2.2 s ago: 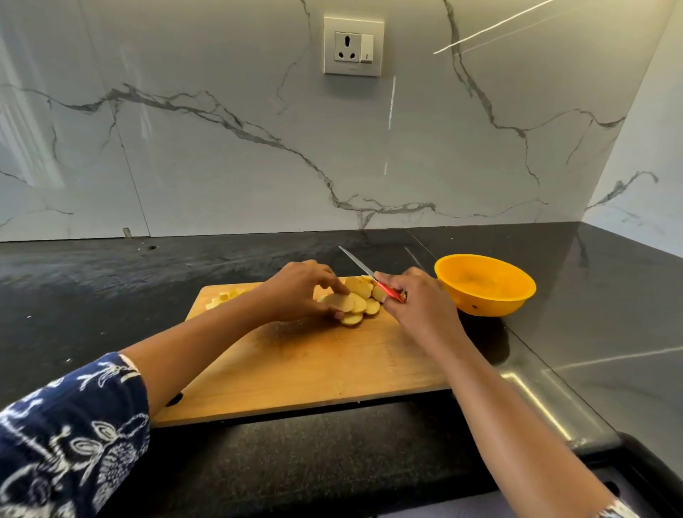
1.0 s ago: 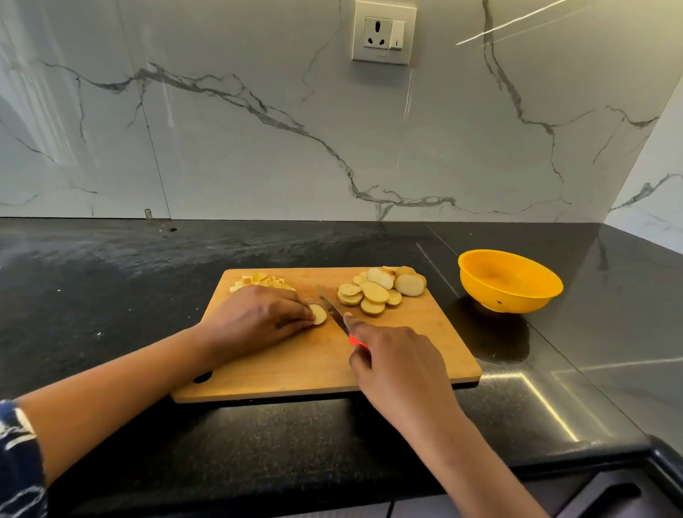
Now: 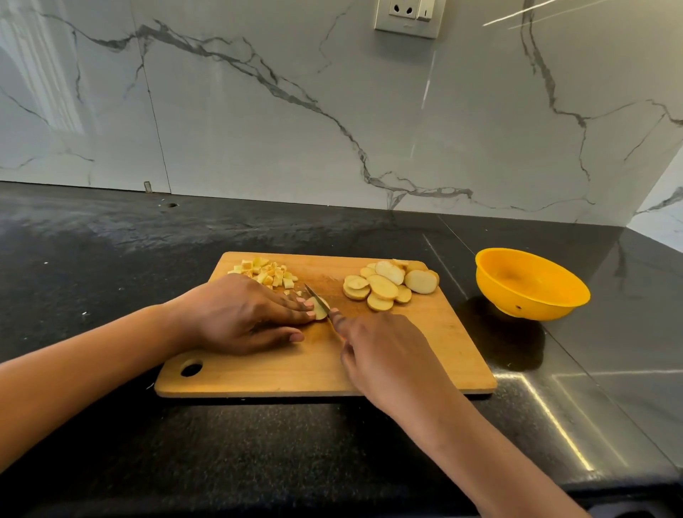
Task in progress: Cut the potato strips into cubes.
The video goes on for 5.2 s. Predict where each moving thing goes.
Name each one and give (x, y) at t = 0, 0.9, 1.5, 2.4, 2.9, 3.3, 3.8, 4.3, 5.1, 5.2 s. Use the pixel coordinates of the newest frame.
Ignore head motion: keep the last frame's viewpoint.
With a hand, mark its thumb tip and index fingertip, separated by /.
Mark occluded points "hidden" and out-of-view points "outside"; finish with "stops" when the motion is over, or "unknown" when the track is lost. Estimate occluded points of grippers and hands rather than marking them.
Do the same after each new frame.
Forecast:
red-handled knife: (329, 310) (325, 318) (352, 352) (338, 348) (334, 339) (385, 357) (374, 258) (373, 278) (363, 329) (358, 331)
left hand: (300, 332)/(317, 316) (300, 334)/(312, 319) (298, 335)/(309, 323) (298, 336)/(313, 321) (303, 324)/(317, 310) (306, 319)/(321, 304) (301, 311)/(339, 291) (323, 314)/(327, 295) (324, 321)/(324, 298) (319, 318)/(324, 299)
right hand: (334, 323)/(319, 285) (334, 336)/(317, 288) (353, 358)/(335, 300) (343, 363)/(325, 309) (340, 346)/(322, 299) (389, 358)/(360, 306) (374, 268)/(373, 233) (371, 285)/(368, 253) (362, 333)/(357, 290) (354, 334)/(350, 291)

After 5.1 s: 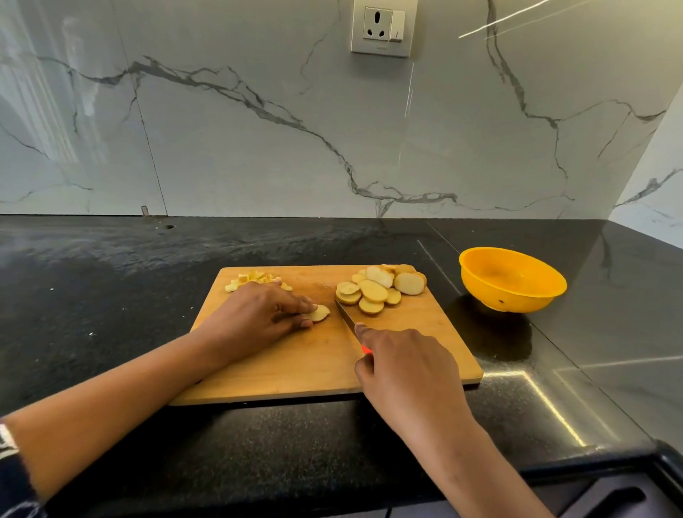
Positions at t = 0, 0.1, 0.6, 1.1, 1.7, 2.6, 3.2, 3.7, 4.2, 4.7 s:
red-handled knife: (354, 330) (350, 332) (339, 327) (340, 326) (336, 333) (320, 316) (331, 334) (314, 316) (343, 323) (358, 305)
left hand: (318, 326)/(317, 305) (313, 323)/(317, 305) (316, 321)/(317, 307) (316, 320)/(317, 306) (314, 322)/(313, 313) (308, 318)/(310, 309) (307, 316)/(306, 301) (306, 318)/(308, 310) (286, 304)/(296, 287) (278, 292)/(288, 277)
right hand: (353, 334)/(347, 294) (346, 335)/(341, 295) (339, 335)/(333, 295) (338, 329)/(335, 286) (341, 347)/(327, 306) (326, 334)/(317, 309) (328, 336)/(322, 293) (315, 329)/(309, 309) (356, 331)/(329, 288) (372, 312)/(345, 275)

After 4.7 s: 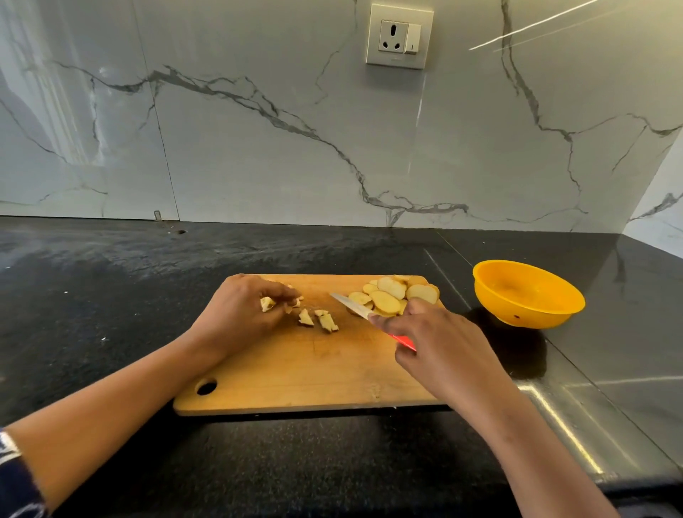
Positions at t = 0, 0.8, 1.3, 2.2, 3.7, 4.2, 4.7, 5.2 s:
red-handled knife: (372, 317) (381, 308) (382, 311) (383, 311) (399, 305) (368, 347) (345, 342) (357, 360)
small potato slice: (360, 297) (360, 297) (360, 297) (360, 297) (337, 324) (330, 329) stops
left hand: (291, 301)/(300, 287) (313, 302)/(327, 299) (322, 324)/(339, 321) (286, 279)/(294, 271) (334, 324)/(350, 310) (309, 344)/(332, 321) (308, 345)/(326, 331) (310, 348)/(328, 330)
right hand: (386, 325)/(360, 286) (386, 318)/(372, 278) (387, 320)/(375, 281) (385, 321)/(374, 281) (401, 316)/(395, 279) (366, 344)/(358, 299) (349, 345)/(335, 303) (363, 367)/(342, 320)

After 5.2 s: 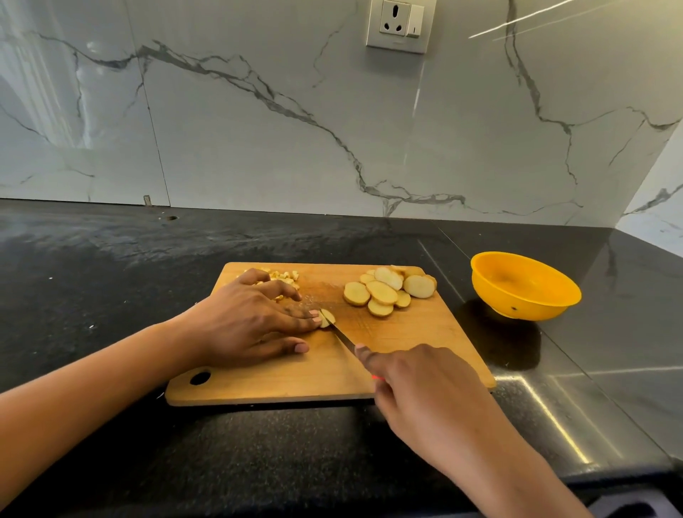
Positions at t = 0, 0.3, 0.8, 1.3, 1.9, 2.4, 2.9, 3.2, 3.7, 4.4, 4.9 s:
red-handled knife: (355, 350) (371, 364) (387, 358) (376, 347) (351, 341) (341, 332) (333, 325) (331, 324) (375, 346) (375, 305) (373, 306)
left hand: (306, 338)/(325, 320) (306, 335)/(317, 326) (322, 322)/(346, 301) (318, 317)/(322, 304) (313, 317)/(316, 308) (322, 313)/(319, 305) (322, 312)/(315, 313) (323, 313)/(318, 313) (315, 311)/(312, 308) (311, 309)/(312, 289) (316, 306)/(310, 305)
right hand: (361, 358)/(340, 310) (369, 355)/(347, 311) (382, 347)/(363, 302) (371, 341)/(364, 292) (352, 342)/(343, 298) (344, 343)/(334, 292) (338, 338)/(329, 290) (335, 340)/(323, 294) (371, 339)/(350, 292) (370, 306)/(366, 270) (368, 307)/(366, 268)

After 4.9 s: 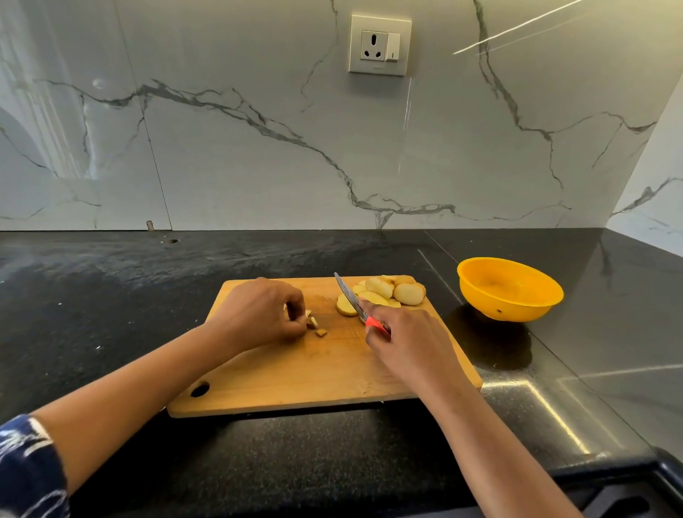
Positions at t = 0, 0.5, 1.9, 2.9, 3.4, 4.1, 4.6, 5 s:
red-handled knife: (363, 314) (362, 315) (373, 311) (378, 313) (341, 339) (344, 354) (335, 336) (325, 334)
thick oval potato slice: (347, 304) (347, 304) (347, 304) (319, 317) (316, 323) stops
left hand: (309, 317)/(304, 316) (283, 291)/(297, 292) (285, 283)/(284, 278) (334, 330)/(324, 301) (313, 327)/(317, 326) (314, 331)/(318, 322) (309, 329)/(308, 323) (310, 330)/(309, 326)
right hand: (357, 316)/(355, 279) (357, 318)/(354, 281) (368, 314)/(366, 282) (373, 315)/(373, 283) (337, 340)/(330, 303) (343, 371)/(331, 323) (328, 337)/(321, 300) (322, 339)/(316, 318)

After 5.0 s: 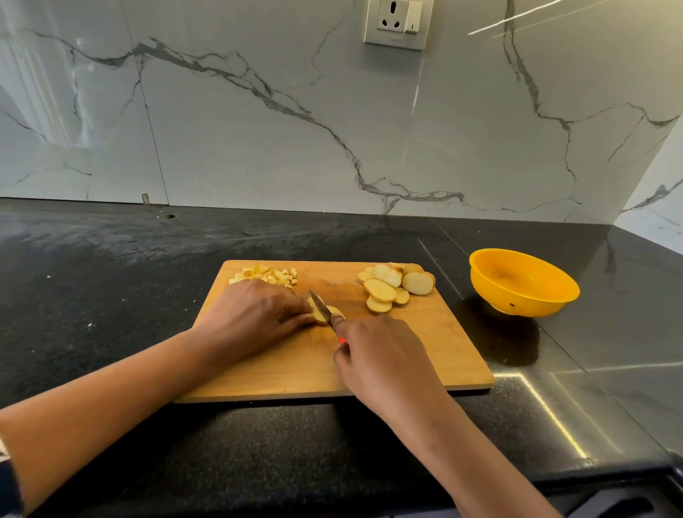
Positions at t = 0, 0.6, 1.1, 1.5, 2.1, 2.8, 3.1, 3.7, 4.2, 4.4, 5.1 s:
red-handled knife: (332, 321) (349, 350) (382, 270) (383, 283) (393, 279) (382, 295) (378, 323) (365, 326) (371, 322) (384, 315) (370, 330)
left hand: (317, 317)/(314, 312) (319, 316)/(315, 310) (335, 337)/(358, 324) (320, 325)/(348, 311) (321, 320)/(349, 310) (336, 310)/(323, 266) (316, 311)/(308, 291) (312, 311)/(314, 292) (313, 312)/(315, 294) (322, 309)/(319, 280) (324, 316)/(321, 286)
right hand: (329, 327)/(322, 304) (349, 358)/(335, 304) (382, 277)/(383, 244) (378, 287)/(381, 254) (391, 281)/(394, 248) (381, 298)/(377, 268) (371, 325)/(364, 297) (357, 328)/(349, 295) (365, 321)/(354, 289) (378, 316)/(367, 282) (364, 328)/(350, 293)

